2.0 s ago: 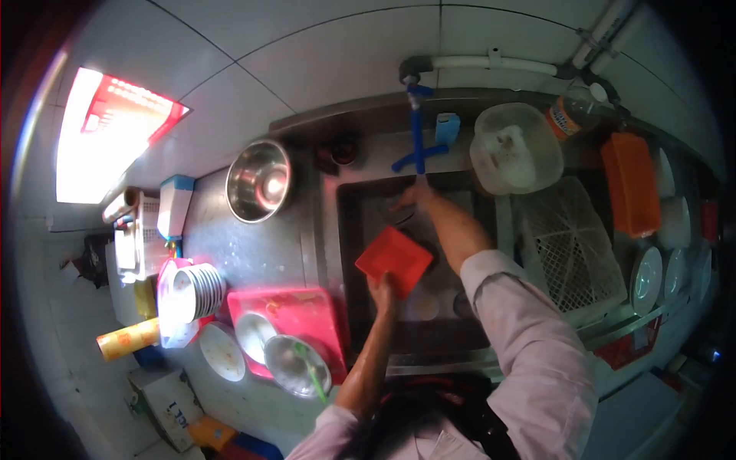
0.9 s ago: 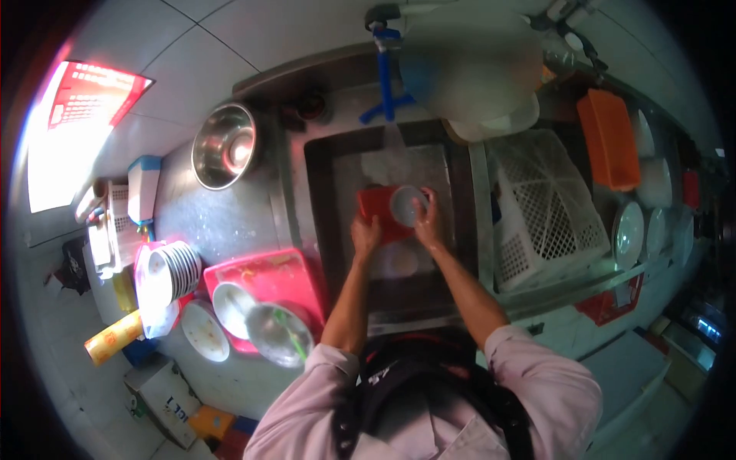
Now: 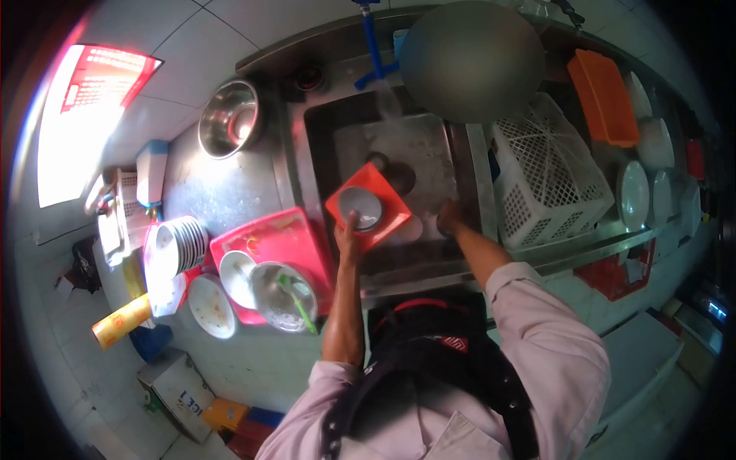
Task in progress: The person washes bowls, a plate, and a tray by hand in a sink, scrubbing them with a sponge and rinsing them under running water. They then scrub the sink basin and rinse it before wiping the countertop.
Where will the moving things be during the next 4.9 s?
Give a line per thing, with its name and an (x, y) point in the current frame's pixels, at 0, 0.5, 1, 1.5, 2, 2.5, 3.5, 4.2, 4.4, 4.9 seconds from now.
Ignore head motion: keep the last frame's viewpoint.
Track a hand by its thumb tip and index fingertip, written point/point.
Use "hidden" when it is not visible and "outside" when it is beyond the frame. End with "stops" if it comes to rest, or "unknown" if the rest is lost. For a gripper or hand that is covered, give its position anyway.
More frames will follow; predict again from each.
red square dish: (369, 207) (363, 211) (370, 214) (371, 213) (373, 213) (370, 215) (366, 215) (363, 215) (366, 219) (376, 225)
small dark bowl: (446, 223) (432, 204) hidden hidden hidden hidden hidden hidden hidden hidden
small white bowl: (408, 228) (408, 228) (405, 237) (411, 162) (393, 133) (401, 129) (390, 132) hidden hidden hidden
left hand: (351, 208)/(357, 203) (347, 216)/(348, 211) (358, 217)/(358, 212) (364, 211)/(360, 212) (361, 214)/(358, 210) (358, 214)/(356, 211) (357, 215)/(354, 213) (354, 218)/(352, 215) (359, 220)/(353, 218) (361, 223)/(351, 212)
right hand: (440, 211)/(445, 202) (429, 203)/(426, 191) (407, 214)/(408, 214) (420, 167)/(423, 167) (394, 144)/(399, 149) (407, 132)/(399, 135) (404, 133)/(405, 140) (431, 137)/(432, 130) (426, 138)/(428, 122) (436, 143)/(443, 129)

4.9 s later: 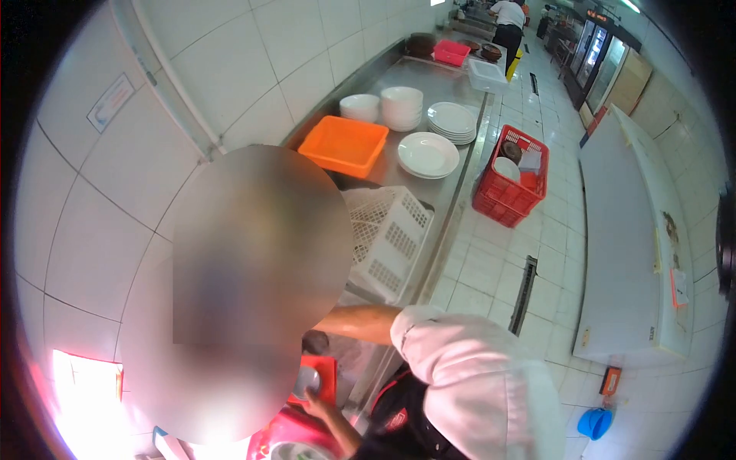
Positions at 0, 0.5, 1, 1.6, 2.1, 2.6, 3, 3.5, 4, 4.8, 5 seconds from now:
red square dish: (319, 378) (336, 375) (344, 365) (343, 369) (364, 341) (442, 215) (462, 123) (447, 88) (429, 98) (428, 91) hidden
small grey bowl: (306, 381) (324, 374) (326, 371) (328, 368) (345, 337) (418, 216) (438, 133) (430, 86) (416, 94) hidden hidden
small dark bowl: hidden hidden hidden hidden hidden hidden (453, 121) (437, 84) (422, 94) hidden hidden
small white bowl: hidden hidden (326, 370) (344, 366) (359, 344) (427, 239) (453, 153) (437, 100) (425, 109) stops
left hand: (306, 385)/(299, 385) (313, 380)/(306, 374) (323, 381)/(319, 372) (325, 375)/(325, 368) (341, 342)/(342, 335) (420, 216)/(417, 220) (444, 133)/(441, 135) (434, 86)/(430, 90) (419, 98)/(408, 97) (457, 112)/(458, 108) (431, 204)/(424, 196)
right hand: (260, 310)/(254, 302) (315, 353)/(316, 350) (323, 355)/(330, 347) (326, 348)/(318, 331) (353, 304)/(351, 293) (434, 183)/(425, 176) (472, 94)/(463, 103) (453, 66)/(440, 76) (429, 78)/(423, 86) (445, 76)/(444, 75) (444, 106)/(445, 104)

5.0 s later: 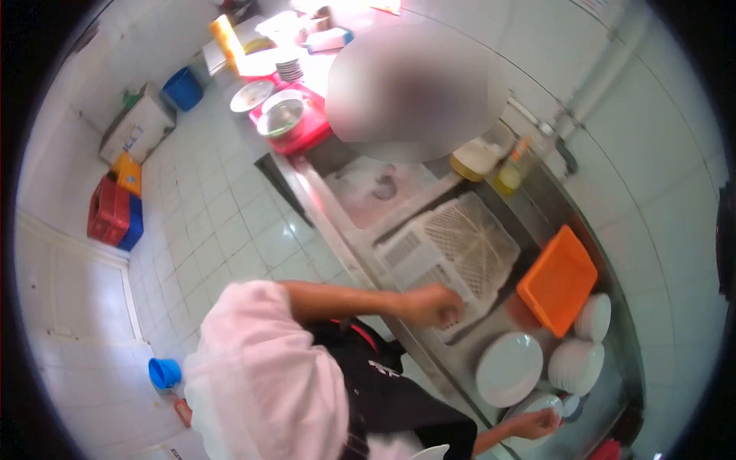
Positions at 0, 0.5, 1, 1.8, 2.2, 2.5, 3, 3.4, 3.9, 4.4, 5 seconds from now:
green brush: (279, 130) (279, 130) (279, 130) (285, 111) (351, 119) (363, 127) (354, 150) (351, 159) (347, 170) (347, 170) (355, 174)
blue tap handle: hidden (394, 50) (442, 58) (443, 60) hidden hidden hidden hidden hidden hidden (469, 80)
left hand: (445, 318)/(457, 314) (226, 224)/(229, 221) (241, 145)/(242, 143) (281, 112)/(282, 113) (339, 120)/(343, 123) (352, 130)/(357, 133) (352, 152)/(354, 157) (370, 198)/(367, 190) (306, 128)/(311, 137) (357, 185)/(357, 188) (359, 191)/(357, 191)
right hand: (554, 408)/(556, 411) (301, 198)/(306, 180) (460, 76)/(473, 80) (462, 69)/(471, 77) (456, 65)/(465, 75) (462, 71)/(469, 80) (477, 82)/(486, 91) (473, 78)/(480, 87) (459, 67)/(470, 79) (466, 78)/(472, 82) (477, 130)/(486, 140)

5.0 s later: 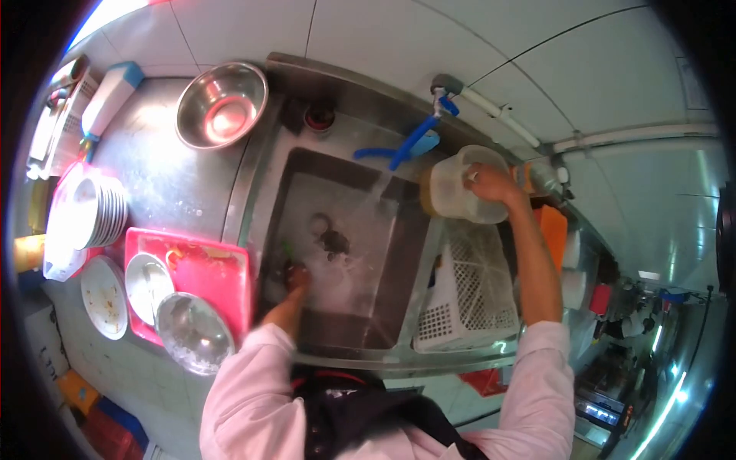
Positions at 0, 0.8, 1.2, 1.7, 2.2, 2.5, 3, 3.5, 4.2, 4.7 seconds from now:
green brush: (289, 259) (346, 241) (302, 281) (287, 283) (285, 286) (285, 285) (289, 284) (292, 283) (317, 260) (351, 264)
soapy brown sponge cloth: (471, 176) (450, 232) (307, 278) (290, 290) (291, 293) (291, 292) (294, 292) (297, 290) (323, 267) (360, 264)
round metal drain strainer: (320, 224) (320, 224) (320, 224) (320, 224) (304, 247) (320, 250) (330, 244) stops
left hand: (304, 267)/(299, 265) (348, 231)/(353, 232) (313, 268)/(315, 267) (297, 283)/(282, 275) (296, 285)/(278, 275) (297, 284)/(284, 278) (301, 285)/(285, 277) (306, 284)/(289, 275) (326, 261)/(326, 259) (345, 278)/(353, 279)
right hand: (462, 175)/(469, 174) (446, 230)/(451, 207) (331, 258)/(330, 252) (318, 240)/(319, 231) (300, 249)/(302, 240) (318, 245)/(322, 233) (331, 243)/(333, 237) (330, 242)/(329, 235) (446, 199)/(447, 188) (357, 254)/(365, 246)

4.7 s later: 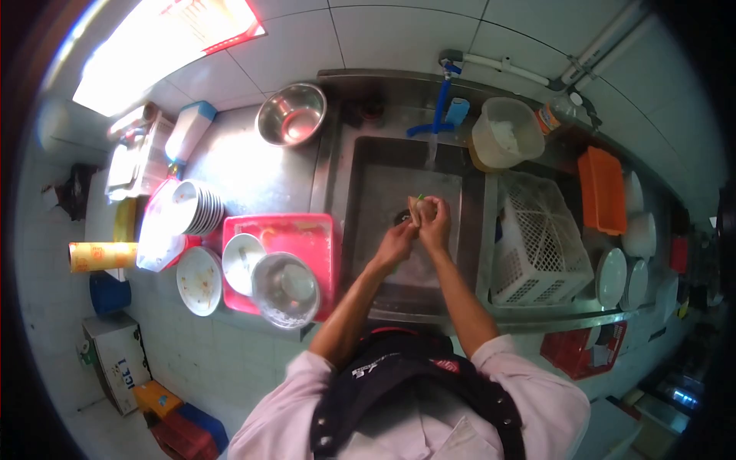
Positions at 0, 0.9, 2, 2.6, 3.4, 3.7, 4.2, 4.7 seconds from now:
green brush: (416, 212) (422, 223) (407, 238) (400, 220) (416, 246) stops
steel mixing bowl: (285, 290) (285, 290) (285, 290) (285, 290) (284, 290) (290, 285) (358, 227) (428, 182)
soapy brown sponge cloth: (424, 212) (425, 220) (411, 255) (437, 259) (436, 271) (469, 204) (503, 136) (505, 131)
left hand: (411, 220)/(420, 223) (416, 240)/(421, 235) (410, 216)/(413, 225) (373, 191)/(381, 197) (258, 304)/(246, 303) (272, 309)/(269, 303) (324, 237)/(323, 227) (401, 181)/(402, 181)
right hand: (420, 203)/(426, 196) (423, 201)/(416, 209) (400, 232)/(396, 235) (428, 258)/(435, 262) (432, 262)/(429, 260) (473, 200)/(476, 190) (496, 139)/(493, 134) (498, 126)/(497, 128)

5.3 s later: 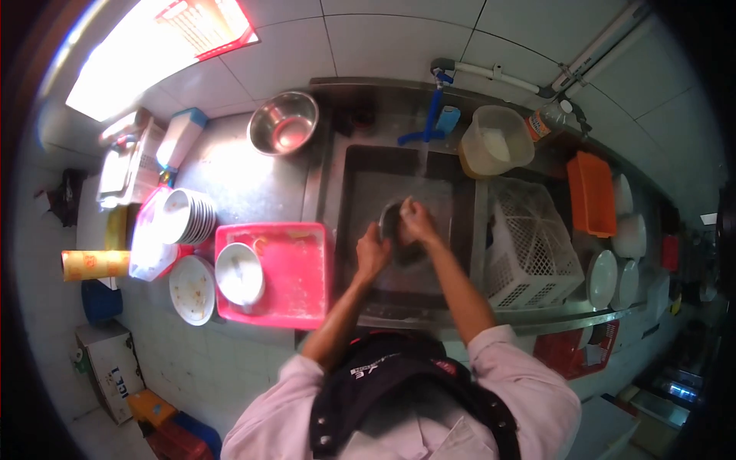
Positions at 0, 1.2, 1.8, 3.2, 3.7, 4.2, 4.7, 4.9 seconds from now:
steel mixing bowl: (403, 230) (401, 235) (390, 243) (388, 233) (391, 255) (387, 250) (398, 241) (378, 236)
soapy brown sponge cloth: (408, 215) (384, 240) (381, 269) (405, 273) (406, 259) (389, 242) (383, 237) (384, 268)
left hand: (385, 234)/(378, 226) (381, 245)/(376, 234) (372, 241)/(373, 255) (366, 235)/(365, 229) (367, 248)/(373, 237) (361, 249)/(366, 237) (372, 243)/(374, 230) (347, 238)/(350, 234)
right hand: (402, 206)/(407, 202) (384, 231)/(382, 219) (377, 272)/(378, 270) (392, 278)/(392, 273) (401, 269)/(401, 262) (396, 249)/(391, 244) (378, 244)/(376, 238) (382, 275)/(376, 267)

